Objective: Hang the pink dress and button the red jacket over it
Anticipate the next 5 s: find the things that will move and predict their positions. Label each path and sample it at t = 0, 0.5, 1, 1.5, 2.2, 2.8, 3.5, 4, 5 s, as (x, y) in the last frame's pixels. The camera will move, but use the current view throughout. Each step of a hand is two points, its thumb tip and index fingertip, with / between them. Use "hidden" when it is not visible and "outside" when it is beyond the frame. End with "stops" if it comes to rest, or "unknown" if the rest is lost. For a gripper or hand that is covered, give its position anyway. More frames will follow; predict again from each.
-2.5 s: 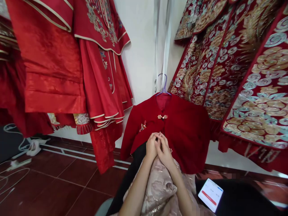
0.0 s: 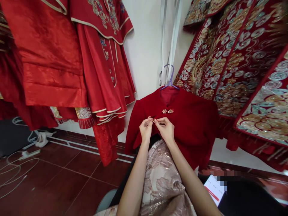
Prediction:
left hand: (152, 121)/(152, 119) (153, 122)/(152, 120) (141, 129)/(144, 126) (148, 138)/(147, 135) (147, 138)/(146, 135) (147, 134)/(146, 132) (148, 135)/(147, 133) (148, 136)/(148, 135) (150, 136)/(149, 135)
right hand: (156, 120)/(157, 121) (155, 121)/(157, 121) (172, 136)/(169, 135) (162, 142)/(162, 139) (153, 137)/(152, 136) (151, 134)/(150, 133) (151, 134)/(150, 133) (151, 134)/(151, 133) (152, 138)/(150, 140)

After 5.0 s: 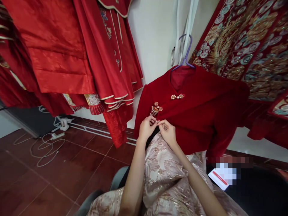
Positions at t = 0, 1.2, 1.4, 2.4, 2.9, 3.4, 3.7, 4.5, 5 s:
left hand: (158, 122)/(157, 121) (157, 123)/(158, 122) (158, 124)/(157, 122) (157, 123)/(157, 121) (157, 109)/(159, 108) (161, 108)/(162, 108) (169, 101)/(168, 104) (181, 95)/(181, 97) (169, 94)/(168, 93)
right hand: (160, 125)/(159, 126) (162, 123)/(163, 120) (162, 123)/(163, 121) (162, 124)/(162, 121) (168, 127)/(171, 126) (169, 128)/(171, 126) (176, 129)/(179, 132) (180, 129)/(183, 135) (172, 87)/(179, 84)

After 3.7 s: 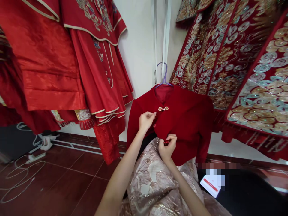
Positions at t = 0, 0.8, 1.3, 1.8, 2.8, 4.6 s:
red velvet jacket: (170, 119) (173, 120) (173, 119) (171, 98) (134, 134) (134, 134)
pink brocade dress: (158, 181) (158, 181) (158, 181) (158, 181) (166, 163) (165, 168)
left hand: (156, 113)/(155, 116) (165, 108)/(165, 110) (155, 107)/(155, 106) (150, 108)/(140, 101) (143, 99)/(141, 103) (150, 114)/(150, 114)
right hand: (163, 139)/(166, 141) (167, 138)/(169, 144) (156, 102)/(162, 99) (186, 106)/(194, 105) (202, 96)/(201, 95) unknown

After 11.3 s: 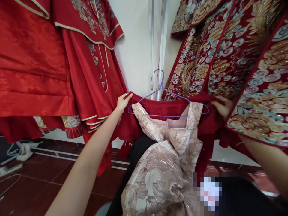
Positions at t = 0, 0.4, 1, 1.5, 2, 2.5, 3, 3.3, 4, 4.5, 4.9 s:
red velvet jacket: (167, 110) (167, 109) (167, 110) (171, 121) (171, 126) (170, 125) (170, 125) (169, 126) (169, 127) stops
left hand: (133, 93)/(132, 94) (133, 104)/(132, 101) (144, 107)/(141, 108) (158, 122)/(160, 117) (160, 120)/(161, 116) (160, 118)/(162, 116) (160, 119)/(160, 116) (159, 119)/(159, 117) (163, 123)/(162, 119) (165, 120)/(163, 118) (164, 120)/(164, 119)

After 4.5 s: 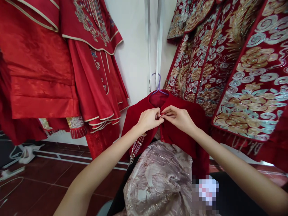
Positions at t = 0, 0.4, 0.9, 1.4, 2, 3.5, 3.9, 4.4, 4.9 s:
left hand: (162, 119)/(160, 118) (161, 119)/(161, 118) (162, 118)/(163, 120) (157, 127)/(157, 128) (158, 125)/(160, 125) (147, 132)/(145, 127) (146, 131)/(144, 127) (144, 130)/(143, 128) (140, 130)/(142, 129)
right hand: (162, 117)/(163, 114) (162, 117)/(165, 110) (163, 116)/(165, 109) (159, 141)/(162, 133) (174, 136)/(179, 135) (147, 131)/(145, 127) (148, 128)/(146, 125) (146, 127)/(143, 126) (159, 138)/(154, 135)

